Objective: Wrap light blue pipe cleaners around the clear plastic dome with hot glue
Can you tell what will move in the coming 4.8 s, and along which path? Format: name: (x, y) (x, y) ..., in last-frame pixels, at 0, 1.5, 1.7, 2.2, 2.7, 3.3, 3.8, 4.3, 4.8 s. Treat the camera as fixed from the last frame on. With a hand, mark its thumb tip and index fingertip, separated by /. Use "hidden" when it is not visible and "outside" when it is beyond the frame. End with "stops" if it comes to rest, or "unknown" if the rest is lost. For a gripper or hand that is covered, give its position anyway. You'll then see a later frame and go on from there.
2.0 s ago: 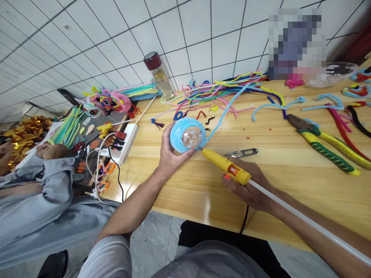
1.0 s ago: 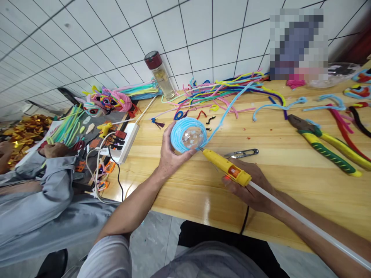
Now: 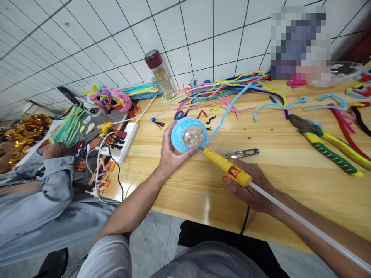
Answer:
clear plastic dome wrapped in light blue pipe cleaner: (189, 136) (188, 134) (177, 126) (123, 115) (197, 140) (215, 139) stops
yellow hot glue gun: (228, 168) (237, 166) (233, 167) (167, 157) (162, 158) stops
left hand: (195, 154)/(174, 123) (192, 150)/(173, 121) (179, 139)/(163, 117) (124, 132)/(106, 106) (204, 156)/(180, 124) (226, 156)/(196, 125) (225, 156)/(195, 126) stops
right hand: (225, 174)/(233, 181) (228, 174)/(232, 177) (222, 179)/(223, 170) (173, 165)/(173, 156) (218, 162)/(229, 128) (232, 152)/(239, 128) (230, 152)/(238, 128) (230, 151)/(234, 130) (231, 151)/(234, 130)

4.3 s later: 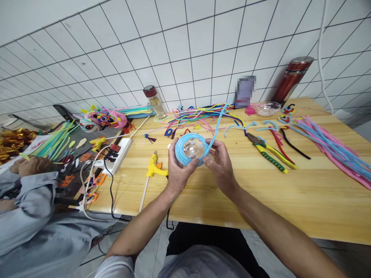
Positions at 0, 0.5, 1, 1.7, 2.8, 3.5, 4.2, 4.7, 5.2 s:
left hand: (198, 158)/(178, 140) (198, 159)/(178, 140) (197, 159)/(177, 140) (199, 160)/(179, 140) (196, 162)/(186, 139) (197, 157)/(182, 138) (197, 159)/(185, 139) (194, 157)/(184, 139) (193, 156)/(182, 139)
right hand: (202, 156)/(206, 143) (203, 156)/(206, 143) (203, 155)/(205, 143) (202, 156)/(205, 144) (202, 154)/(200, 138) (198, 155)/(205, 140) (202, 150)/(203, 138) (202, 150)/(204, 139) (198, 152)/(199, 139)

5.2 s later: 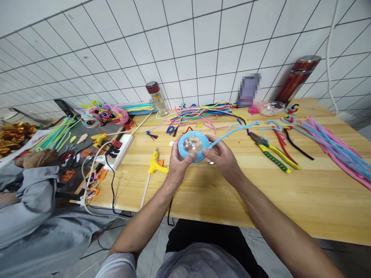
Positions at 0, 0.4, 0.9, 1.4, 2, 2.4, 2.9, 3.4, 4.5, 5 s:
clear plastic dome wrapped in light blue pipe cleaner: (194, 146) (194, 147) (196, 150) (197, 151) (197, 150) (196, 149) (196, 150) (194, 147) (168, 154) (175, 154)
left hand: (196, 153)/(184, 136) (197, 154)/(185, 137) (198, 156)/(188, 137) (200, 157)/(191, 138) (199, 156)/(189, 139) (200, 157)/(188, 138) (201, 157)/(187, 137) (200, 156)/(184, 136) (181, 160)/(156, 142) (188, 160)/(167, 142)
right hand: (202, 149)/(203, 137) (202, 150)/(203, 137) (203, 151)/(203, 138) (203, 152)/(203, 138) (203, 151)/(202, 138) (202, 151)/(202, 138) (201, 152)/(202, 139) (199, 151)/(201, 136) (177, 165)/(163, 162) (176, 159)/(172, 159)

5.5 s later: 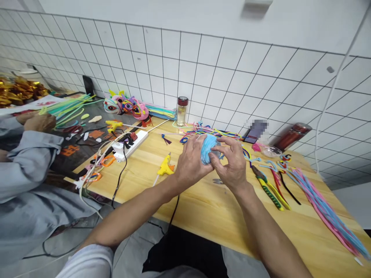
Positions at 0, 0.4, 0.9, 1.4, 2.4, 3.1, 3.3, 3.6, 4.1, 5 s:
clear plastic dome wrapped in light blue pipe cleaner: (209, 149) (221, 134) (218, 136) (219, 136) (219, 135) (217, 130) (217, 130) (220, 132) (215, 129) (222, 132)
left hand: (213, 159)/(206, 136) (221, 144)/(221, 123) (217, 146)/(217, 125) (218, 147)/(217, 125) (222, 144)/(216, 123) (218, 140)/(213, 115) (218, 140)/(214, 116) (221, 143)/(216, 119) (221, 138)/(204, 117) (210, 132)/(210, 118)
right hand: (212, 152)/(211, 150) (224, 138)/(224, 135) (219, 141)/(219, 135) (218, 142)/(220, 136) (216, 145)/(220, 134) (232, 144)/(233, 139) (234, 141)/(237, 137) (225, 142)/(224, 135) (225, 141)/(236, 132) (230, 137)/(236, 132)

